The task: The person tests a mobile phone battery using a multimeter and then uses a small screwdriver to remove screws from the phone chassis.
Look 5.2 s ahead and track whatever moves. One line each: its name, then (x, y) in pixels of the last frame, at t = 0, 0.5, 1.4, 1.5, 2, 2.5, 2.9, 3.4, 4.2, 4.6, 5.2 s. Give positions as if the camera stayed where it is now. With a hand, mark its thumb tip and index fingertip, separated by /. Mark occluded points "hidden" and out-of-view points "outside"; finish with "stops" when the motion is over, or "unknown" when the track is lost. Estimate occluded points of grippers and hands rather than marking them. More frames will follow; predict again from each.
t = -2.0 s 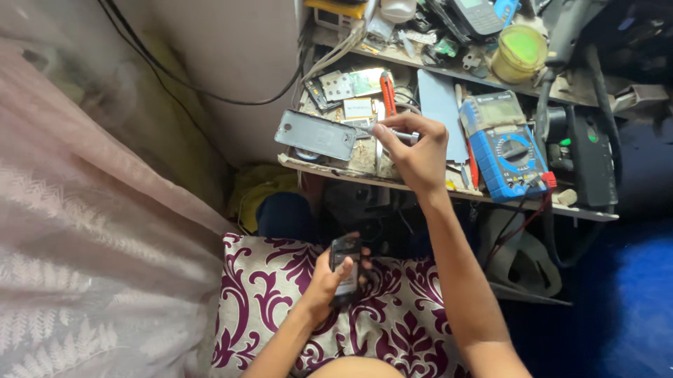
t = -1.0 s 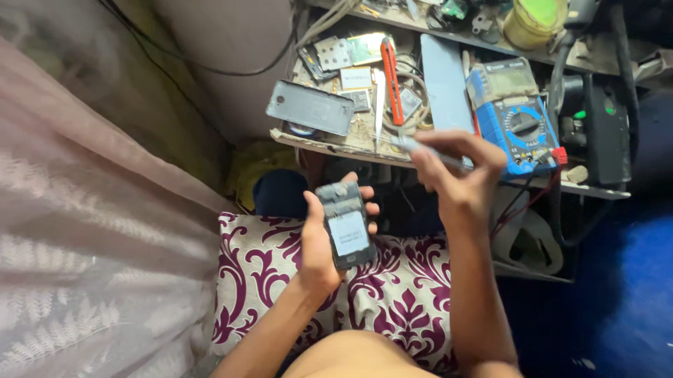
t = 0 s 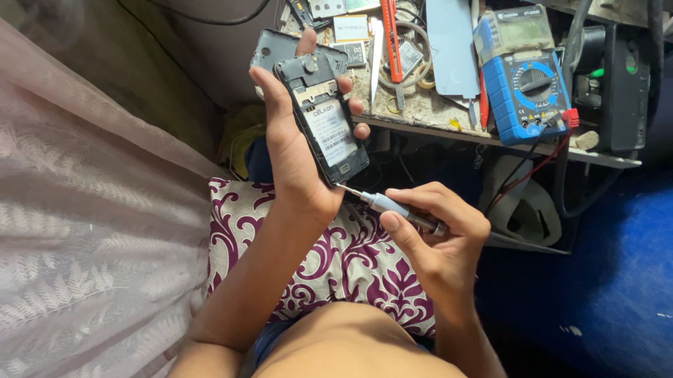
black smartphone with open back: (322, 120) (319, 116) (319, 116) (318, 116) (316, 116) (322, 119) (349, 148) (361, 171) (359, 161) stops
small silver screwdriver: (395, 210) (396, 209) (390, 211) (390, 210) (389, 209) (386, 213) (428, 183) (429, 173) (463, 175) (463, 180) (466, 181)
left hand: (247, 76)/(309, 32) (242, 75)/(304, 24) (243, 78)/(303, 28) (242, 78)/(302, 28) (240, 74)/(300, 23) (254, 78)/(313, 43) (315, 105)/(334, 84) (374, 142)/(382, 145) (394, 160)/(392, 150) (395, 160)/(393, 151) (399, 161)/(397, 152)
right hand: (383, 215)/(391, 194) (383, 214)/(393, 193) (377, 218)/(389, 193) (378, 218)/(389, 193) (377, 215)/(388, 191) (376, 218)/(386, 193) (423, 181)/(424, 169) (421, 172)/(429, 159) (476, 178)/(473, 164) (470, 170)/(467, 168) (477, 167)/(469, 167)

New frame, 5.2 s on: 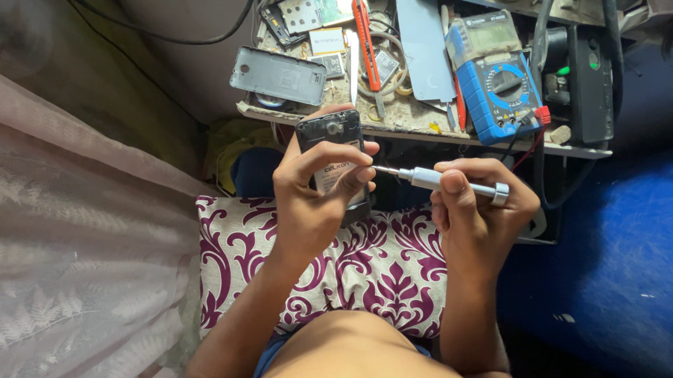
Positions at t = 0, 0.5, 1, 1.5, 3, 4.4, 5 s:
black smartphone with open back: (335, 168) (338, 167) (339, 165) (317, 159) (317, 153) (298, 148) (298, 150)
small silver screwdriver: (441, 182) (444, 180) (446, 180) (436, 190) (387, 212) (375, 216) (373, 219)
left hand: (374, 167)/(371, 158) (378, 167)/(375, 157) (379, 167)/(375, 156) (253, 119)/(291, 99) (273, 119)/(309, 90) (241, 122)/(281, 92) (241, 122)/(281, 91)
right hand: (449, 168)/(442, 168) (454, 168)/(446, 168) (453, 169)/(446, 171) (446, 180)/(437, 185) (383, 198)/(386, 201) (370, 223)/(382, 202) (368, 227)/(378, 205)

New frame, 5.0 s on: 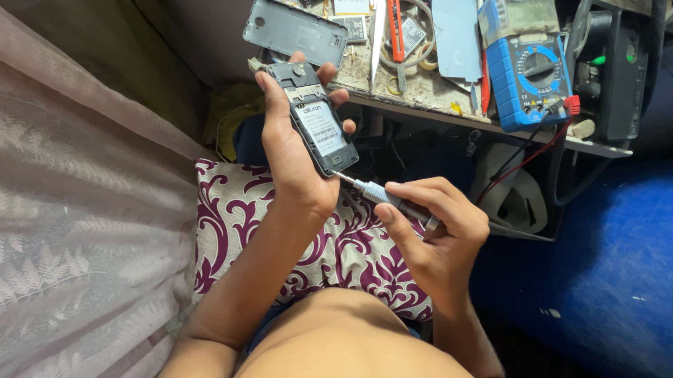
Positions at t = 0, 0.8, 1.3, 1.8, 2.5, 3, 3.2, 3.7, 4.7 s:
black smartphone with open back: (313, 119) (319, 118) (320, 120) (322, 120) (324, 126) (323, 125) (324, 124) (320, 126) (327, 122)
small silver screwdriver: (387, 197) (392, 197) (394, 191) (397, 183) (396, 175) (393, 174) (396, 176) (389, 184) (399, 194)
left hand: (256, 81)/(300, 53) (266, 80)/(303, 47) (276, 79)/(304, 45) (278, 80)/(306, 47) (278, 86)/(309, 56) (268, 88)/(305, 54) (270, 89)/(307, 55) (267, 91)/(305, 57) (275, 80)/(319, 49)
right hand: (380, 205)/(393, 183) (380, 196)/(394, 178) (384, 181)/(394, 176) (393, 170)/(393, 175) (384, 167)/(452, 120) (381, 178)/(434, 135) (379, 183)/(438, 134) (379, 191)/(432, 146) (377, 208)/(443, 163)

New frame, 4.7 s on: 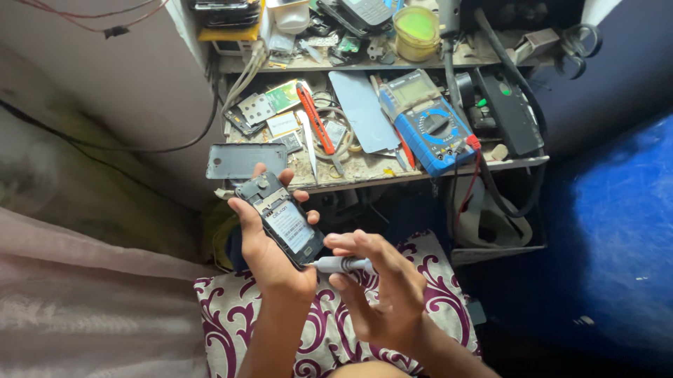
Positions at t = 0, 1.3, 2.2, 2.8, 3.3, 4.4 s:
small silver screwdriver: (341, 264) (332, 269) (332, 261) (330, 261) (329, 263) (327, 271)
left hand: (227, 202)/(259, 165) (223, 206)/(254, 169) (220, 206)/(250, 171) (217, 206)/(247, 170) stops
right hand: (331, 280)/(361, 232) (307, 279)/(337, 238) (304, 273)/(338, 229) (306, 269)/(332, 230) (309, 272)/(333, 232) (313, 280)/(331, 246)

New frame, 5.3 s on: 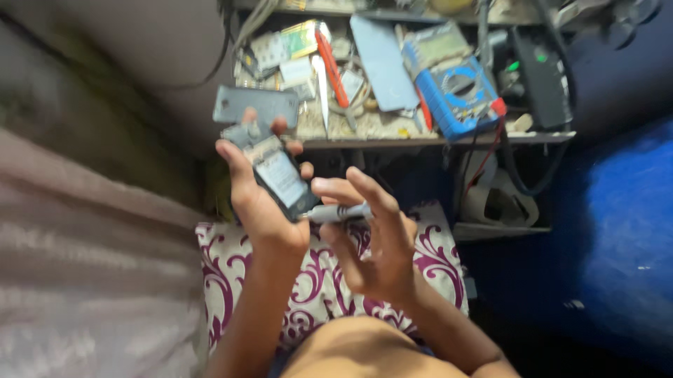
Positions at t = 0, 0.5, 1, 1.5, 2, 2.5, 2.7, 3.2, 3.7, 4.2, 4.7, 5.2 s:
black smartphone with open back: (273, 171) (273, 162) (278, 162) (271, 165) (284, 168) (285, 168) (287, 168) (289, 170) (285, 170) (286, 169) (276, 171) (278, 174)
small silver screwdriver: (339, 213) (342, 216) (348, 210) (336, 220) (348, 214) (347, 223) (348, 225) (347, 221) (351, 220) (350, 220) (333, 225) (333, 225)
left hand: (215, 145)/(249, 107) (214, 141)/(249, 98) (215, 140)/(252, 97) (213, 145)/(248, 102) (226, 145)/(260, 104) (227, 146)/(262, 104) (229, 146)/(262, 106) (235, 146)/(267, 108) (227, 148)/(262, 106) (229, 146)/(263, 107) (219, 148)/(255, 110) (221, 149)/(259, 112)
right hand: (324, 222)/(355, 174) (328, 221)/(368, 172) (340, 217)/(387, 160) (330, 225)/(360, 174) (331, 212)/(373, 165) (330, 226)/(371, 174) (337, 228)/(367, 182) (330, 224)/(363, 188) (323, 229)/(367, 175) (337, 229)/(363, 186) (319, 231)/(333, 197) (308, 235)/(338, 202)

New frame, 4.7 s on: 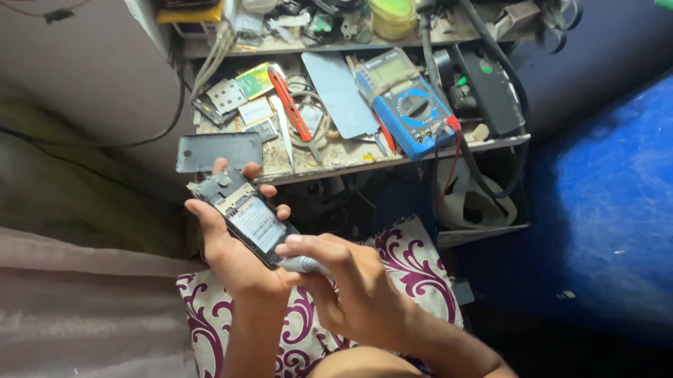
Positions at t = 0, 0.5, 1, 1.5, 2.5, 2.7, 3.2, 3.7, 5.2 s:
black smartphone with open back: (247, 216) (249, 219) (249, 220) (245, 220) (254, 232) (246, 241) (291, 271) (295, 268) (249, 211)
small silver screwdriver: (304, 265) (303, 265) (303, 264) (299, 263) (328, 262) (348, 214) (290, 130) (286, 134) (368, 228)
left hand: (186, 204)/(219, 161) (188, 205)/(223, 162) (190, 207)/(224, 165) (182, 210)/(213, 165) (198, 225)/(223, 175) (187, 239)/(214, 191) (245, 261)/(279, 231) (249, 258)/(287, 227) (169, 210)/(224, 145)
right hand: (293, 271)/(298, 239) (281, 278)/(303, 243) (286, 277)/(296, 248) (295, 275)/(316, 260) (306, 267)/(337, 255) (339, 208)/(356, 204) (280, 123)/(292, 126) (278, 126)/(288, 131) (377, 234)/(390, 214)

